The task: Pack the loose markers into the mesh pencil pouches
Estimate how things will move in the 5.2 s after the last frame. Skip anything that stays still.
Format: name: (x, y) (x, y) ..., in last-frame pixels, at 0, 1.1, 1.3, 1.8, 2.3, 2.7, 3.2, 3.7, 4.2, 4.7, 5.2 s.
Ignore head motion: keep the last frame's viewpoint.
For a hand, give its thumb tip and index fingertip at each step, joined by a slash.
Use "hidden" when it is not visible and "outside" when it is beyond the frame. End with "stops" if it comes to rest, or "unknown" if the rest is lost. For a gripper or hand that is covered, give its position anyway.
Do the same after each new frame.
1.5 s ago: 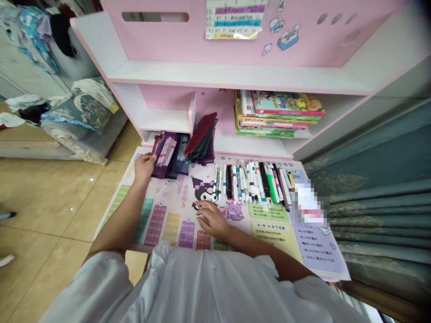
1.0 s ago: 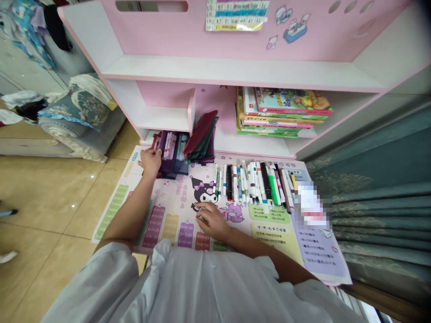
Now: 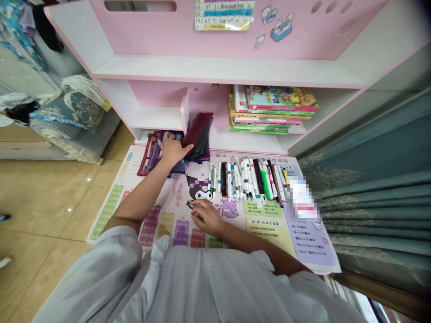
red mesh pouch: (197, 131) (197, 146) (196, 168) (195, 204) (191, 206) (190, 205) (208, 205) (209, 206) stops
left hand: (192, 145)/(182, 146) (172, 164)/(169, 166) (170, 183)/(166, 186) (176, 204)/(175, 208) (181, 206)/(175, 196) (173, 207)/(167, 204) (175, 207)/(170, 205) stops
right hand: (192, 216)/(192, 217) (195, 214)/(193, 214) (202, 211)/(200, 207) (207, 204)/(208, 198) (209, 205)/(211, 207) (202, 206)/(206, 207) (170, 205)/(177, 205) (171, 202)/(175, 206) (177, 202)/(178, 207) (179, 202)/(179, 208) (182, 203)/(181, 210)

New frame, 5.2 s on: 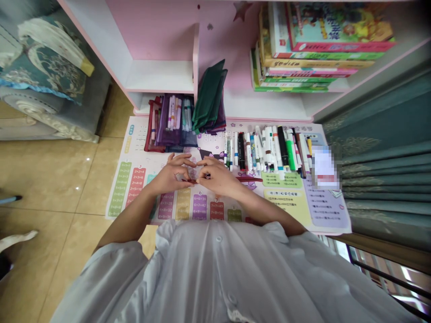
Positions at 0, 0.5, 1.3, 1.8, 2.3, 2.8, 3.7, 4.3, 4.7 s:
red mesh pouch: (234, 179) (235, 179) (199, 181) (200, 180) (202, 180) (206, 180) (213, 180) (216, 179) (218, 179)
right hand: (199, 178)/(199, 185) (200, 179)/(201, 186) (204, 178)/(205, 184) (206, 178)/(208, 184) (210, 178)/(212, 184) (214, 177)/(215, 184) (221, 178)/(223, 183) (226, 177)/(227, 183) (229, 177)/(231, 183)

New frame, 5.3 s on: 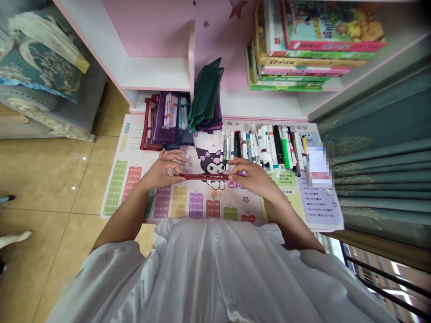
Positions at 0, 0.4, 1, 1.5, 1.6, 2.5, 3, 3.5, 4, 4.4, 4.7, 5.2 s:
red mesh pouch: (214, 177) (214, 177) (214, 177) (214, 176) (214, 176) (214, 175) (214, 175) (214, 175) (213, 159) (206, 156) (194, 168) (194, 176)
left hand: (186, 178)/(176, 177) (186, 178)/(176, 177) (186, 179)/(176, 177) (186, 178)/(175, 177) (186, 178)/(175, 177) (185, 178)/(174, 177) (185, 179)/(173, 177) (184, 179)/(174, 178) (182, 180)/(170, 183) (184, 188)/(176, 194) (193, 195)/(184, 196) (186, 160)/(181, 168)
right hand: (230, 175)/(233, 182) (233, 175)/(235, 182) (237, 175)/(240, 181) (241, 174)/(244, 180) (242, 174)/(244, 179) (249, 172)/(252, 177) (251, 172)/(254, 178) (252, 172)/(256, 178) (245, 155)/(247, 158) (198, 167)/(203, 173) (200, 173)/(202, 179) (201, 182)/(203, 188)

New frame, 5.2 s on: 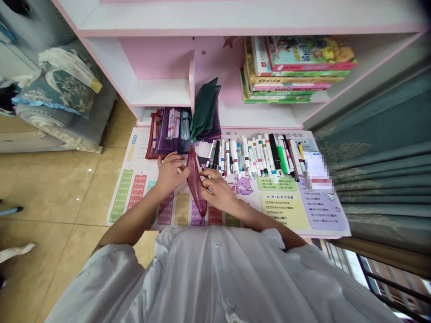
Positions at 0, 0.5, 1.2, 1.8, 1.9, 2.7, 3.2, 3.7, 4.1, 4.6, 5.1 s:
black marker: (216, 154) (216, 154) (215, 152) (216, 151) (215, 153) (190, 178) (188, 177) (186, 181) stops
white marker with green cap: (212, 154) (212, 154) (212, 154) (212, 154) (212, 154) (212, 154) (212, 154) (212, 154) (211, 152) (209, 154) (195, 176)
right hand: (202, 188)/(205, 194) (204, 181)/(208, 188) (213, 163)/(218, 162) (216, 164)/(219, 163) (216, 166)/(219, 168) (194, 191)/(197, 189) (191, 188)/(195, 186) (210, 159)/(213, 161) (210, 162)/(214, 160) (211, 169)/(212, 173) (199, 186)/(199, 185)

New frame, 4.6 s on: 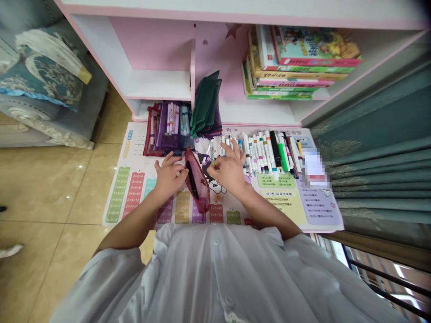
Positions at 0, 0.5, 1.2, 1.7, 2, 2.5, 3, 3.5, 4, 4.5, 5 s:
white marker with green cap: (212, 152) (196, 173) (195, 175) (196, 183) stops
slim white marker: (209, 147) (209, 147) (209, 147) (209, 147) (210, 146) (214, 151) (196, 171) (191, 174) (190, 178) stops
right hand: (212, 166)/(214, 171) (200, 184)/(200, 183) (196, 184)/(197, 182) (206, 154)/(210, 155) (207, 153)/(211, 150) (210, 162)/(213, 164) (200, 185)/(201, 188) (191, 184)/(193, 180) (207, 166)/(210, 169) (228, 160)/(232, 159) (226, 160)/(232, 160)

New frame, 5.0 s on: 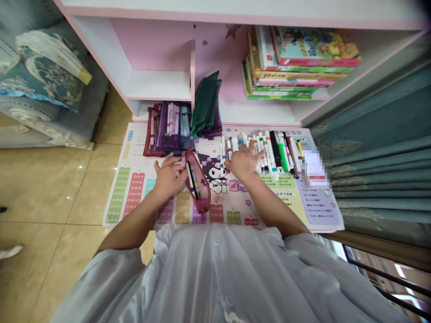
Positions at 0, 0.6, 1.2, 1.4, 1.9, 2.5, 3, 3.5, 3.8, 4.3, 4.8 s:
white marker with dark red band: (229, 150) (227, 152) (192, 172) (192, 175) (192, 181) stops
white marker with blue band: (224, 151) (224, 151) (224, 151) (224, 151) (224, 151) (220, 152) (216, 153) (195, 170) (191, 173) (192, 175) (194, 182)
right hand: (226, 160)/(232, 160) (222, 165)/(226, 169) (197, 186)/(198, 185) (193, 185)/(195, 181) (199, 172)/(203, 176) (219, 162)/(221, 159) (216, 165)/(218, 169) (200, 183)/(202, 187) (193, 183)/(195, 183) (189, 178)/(196, 181) (219, 161)/(223, 157)

